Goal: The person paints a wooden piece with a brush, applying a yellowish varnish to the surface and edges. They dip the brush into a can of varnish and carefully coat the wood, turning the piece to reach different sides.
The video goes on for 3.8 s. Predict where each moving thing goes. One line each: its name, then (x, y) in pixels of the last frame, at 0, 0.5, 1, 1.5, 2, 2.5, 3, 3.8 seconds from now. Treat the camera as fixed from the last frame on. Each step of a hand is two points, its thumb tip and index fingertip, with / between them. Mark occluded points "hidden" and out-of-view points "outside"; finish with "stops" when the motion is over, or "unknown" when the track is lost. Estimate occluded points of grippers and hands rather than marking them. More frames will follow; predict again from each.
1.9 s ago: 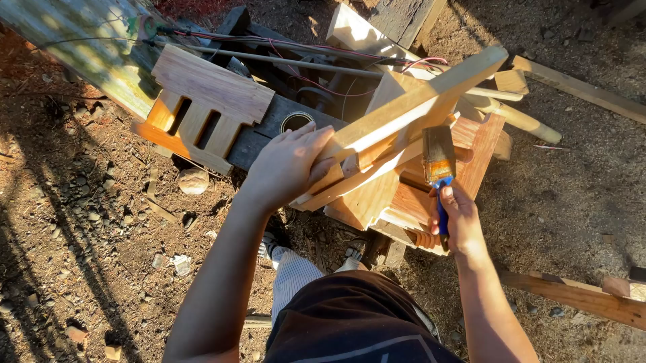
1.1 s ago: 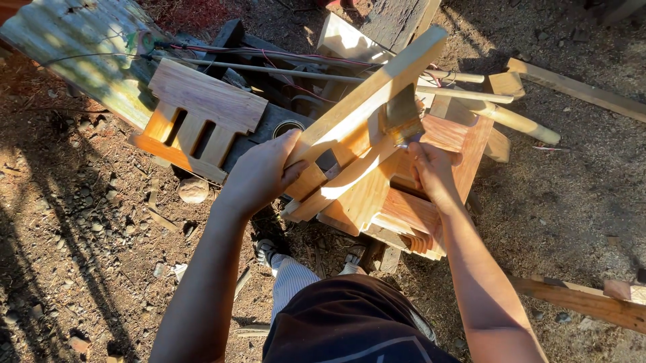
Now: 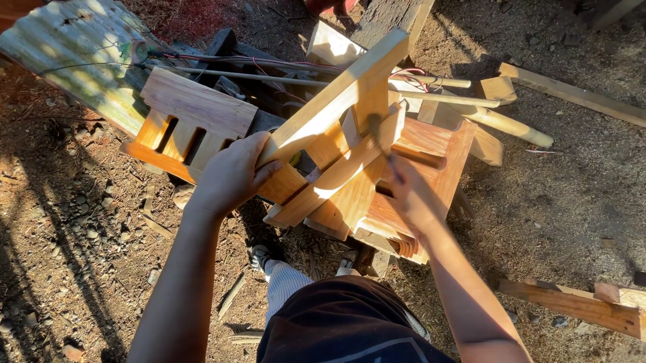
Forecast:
slatted wooden panel: (331, 139) (330, 140) (330, 139) (331, 148) (360, 142) (281, 174) (125, 169) (130, 139)
blue-handled paintbrush: (389, 156) (379, 165) (418, 177) (459, 134) (476, 57) (397, 63) (225, 62) (269, 78)
left hand: (279, 166)/(269, 142) (280, 167)/(267, 144) (275, 177)/(258, 152) (260, 216)/(238, 202) (278, 229)/(264, 211) (194, 248)/(181, 234) (35, 247)/(24, 241) (76, 155)/(63, 147)
right hand: (394, 174)/(394, 153) (385, 181)/(385, 165) (423, 200)/(418, 193) (455, 146)/(442, 158) (481, 58)/(449, 58) (395, 58)/(376, 60) (218, 62)/(207, 73) (261, 85)/(264, 92)

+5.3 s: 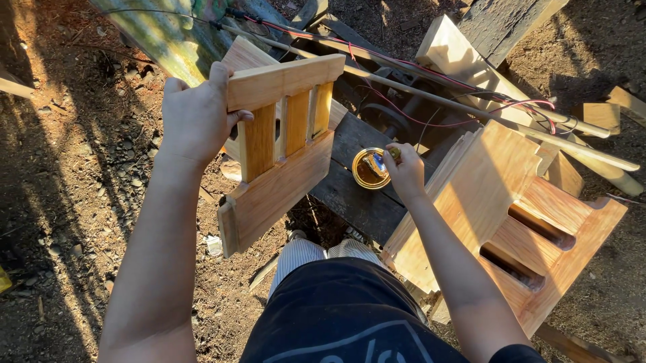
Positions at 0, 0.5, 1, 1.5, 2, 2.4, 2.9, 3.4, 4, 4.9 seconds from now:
slatted wooden panel: (283, 141) (286, 139) (294, 140) (293, 143) (294, 144) (295, 147) (301, 147) (303, 158) (308, 160) (307, 163)
blue-handled paintbrush: (380, 161) (375, 161) (379, 165) (401, 167) (407, 165) (441, 158) (380, 124) (349, 111) (349, 110) (341, 118)
left hand: (248, 119)/(227, 74) (258, 118)/(233, 74) (268, 111)/(242, 76) (269, 109)/(240, 73) (245, 93)/(236, 82) (259, 114)/(239, 79) (266, 111)/(245, 86) (262, 111)/(265, 85) (272, 107)/(273, 86) (266, 131)/(267, 107)
right hand: (383, 154)/(387, 148) (376, 155)/(382, 153) (383, 160)/(389, 156) (447, 160)/(439, 163) (461, 159)/(448, 161) (471, 162)/(456, 162) (403, 124)/(395, 126) (378, 102)/(372, 103) (376, 100)/(371, 103) (373, 104)/(368, 110)

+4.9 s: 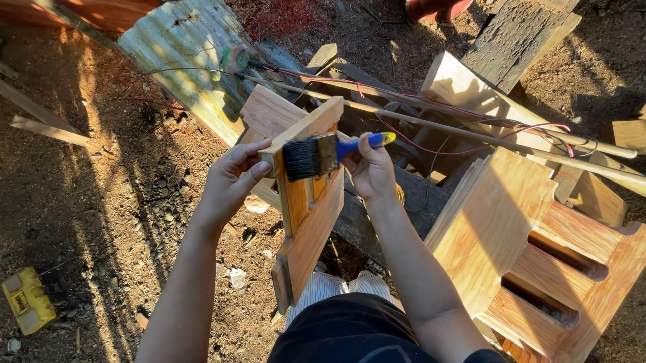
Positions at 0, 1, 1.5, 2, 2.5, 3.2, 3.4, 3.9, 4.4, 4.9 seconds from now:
slatted wooden panel: (306, 194) (304, 200) (301, 200) (302, 200) (302, 201) (301, 202) (297, 208) (294, 201) (283, 201) (279, 199)
blue-handled paintbrush: (339, 150) (343, 153) (372, 128) (367, 136) (343, 146) (323, 193) (335, 184) (328, 136) (337, 120) (319, 125)
left hand: (267, 166)/(268, 145) (264, 199)/(266, 173) (245, 205)/(245, 181) (247, 204)/(248, 182) (250, 208)/(251, 184) (251, 216)/(244, 192) (246, 220)/(240, 197) (236, 228)/(231, 205) (222, 226)/(217, 206) (223, 227)/(219, 208)
right hand: (368, 136)/(364, 142) (362, 142)/(359, 145) (391, 125)/(400, 128) (383, 135)/(391, 134) (357, 148)/(357, 149) (347, 203)/(352, 196) (364, 179)/(366, 174) (344, 124)/(344, 128) (348, 112)/(352, 113) (331, 116)/(335, 115)

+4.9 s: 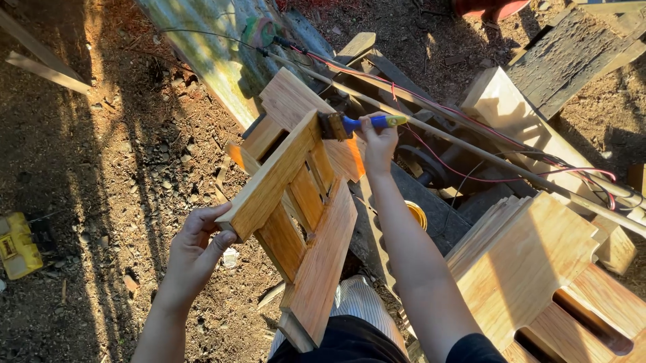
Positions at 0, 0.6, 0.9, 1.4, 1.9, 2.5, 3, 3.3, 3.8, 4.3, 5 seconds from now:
slatted wooden panel: (300, 210) (293, 214) (290, 218) (301, 222) (305, 224) (303, 222) (306, 221) (305, 223) (308, 219) (309, 224) (301, 218)
blue-handled paintbrush: (351, 124) (319, 195) (335, 210) (329, 220) (344, 234) (333, 287) (350, 256) (346, 270) (354, 249) (354, 187) (312, 165)
left hand: (234, 235)/(231, 211) (229, 237)/(224, 213) (233, 237)/(228, 212) (256, 237)/(250, 209) (256, 236)/(250, 208) (249, 236)/(241, 210) (252, 236)/(245, 210) (252, 231)/(245, 207) (248, 226)/(242, 203) (252, 233)/(244, 210) (254, 243)/(247, 216)
right hand: (367, 117)/(371, 116) (348, 200)/(352, 190) (357, 204)/(364, 197) (336, 224)/(349, 223) (357, 242)/(372, 239) (354, 311)/(365, 297) (376, 277)/(384, 265) (370, 283)/(376, 276) (378, 254)/(383, 247) (387, 173)/(384, 167) (333, 133)/(335, 125)

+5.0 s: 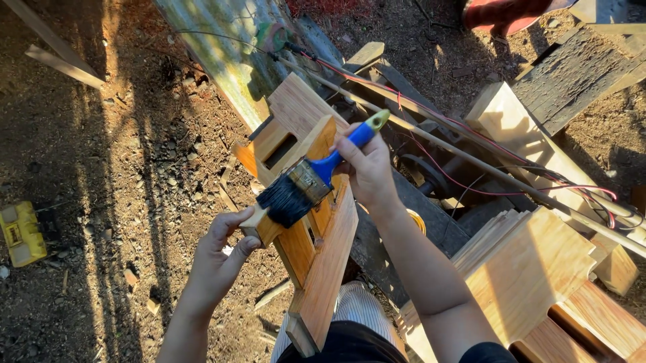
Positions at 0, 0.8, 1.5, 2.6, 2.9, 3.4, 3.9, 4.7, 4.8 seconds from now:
slatted wooden panel: (306, 222) (298, 211) (303, 213) (315, 224) (312, 226) (305, 223) (328, 212) (415, 262) (422, 261)
blue-handled paintbrush: (321, 170) (373, 115) (377, 140) (380, 192) (397, 185) (411, 231) (398, 240) (394, 318) (382, 330)
left hand: (258, 244)/(253, 216) (234, 248)/(231, 225) (237, 248)/(233, 224) (257, 254)/(251, 226) (258, 252)/(252, 225) (251, 233)/(249, 206) (288, 197)/(283, 170) (482, 221)/(473, 193) (495, 227)/(486, 196)
right hand: (345, 141)/(347, 132) (393, 107)/(396, 114) (395, 130)/(403, 135) (395, 180)/(405, 182) (414, 174)/(424, 177) (433, 216)/(435, 215) (424, 230)/(435, 233) (399, 351)/(401, 329) (386, 326)/(379, 313)

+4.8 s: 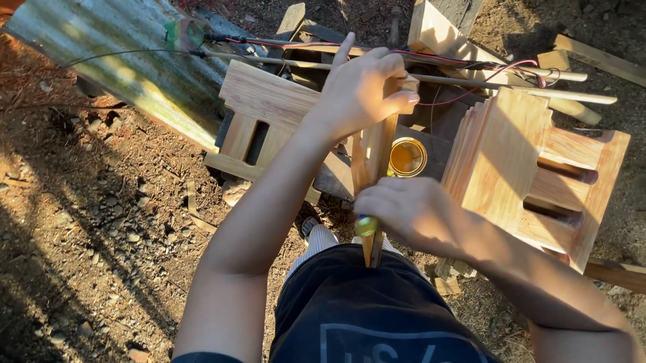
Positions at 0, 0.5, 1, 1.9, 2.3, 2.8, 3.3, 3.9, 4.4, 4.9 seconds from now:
slatted wooden panel: (373, 161) (393, 157) (372, 156) (361, 151) (348, 140) (344, 115) (332, 110) (324, 118) (314, 119) (310, 119)
blue-handled paintbrush: (366, 222) (487, 151) (522, 159) (550, 175) (517, 183) (431, 165) (391, 127) (346, 110) (332, 118) (318, 126)
left hand: (413, 100)/(396, 80) (415, 65)/(395, 54) (372, 71)/(354, 62) (314, 135)/(285, 110) (323, 128)/(288, 109) (317, 68)/(301, 58) (295, 65)/(282, 56) (277, 70)/(281, 73) (266, 73)/(268, 76) (250, 69)/(260, 77)
right hand: (369, 218)/(357, 208) (491, 163)/(503, 142) (539, 148)/(559, 147) (568, 178)/(598, 178) (545, 195)/(578, 204) (457, 167)/(458, 167) (423, 128)/(411, 131) (357, 116)/(362, 110) (339, 128)/(343, 125) (330, 132)/(336, 127)

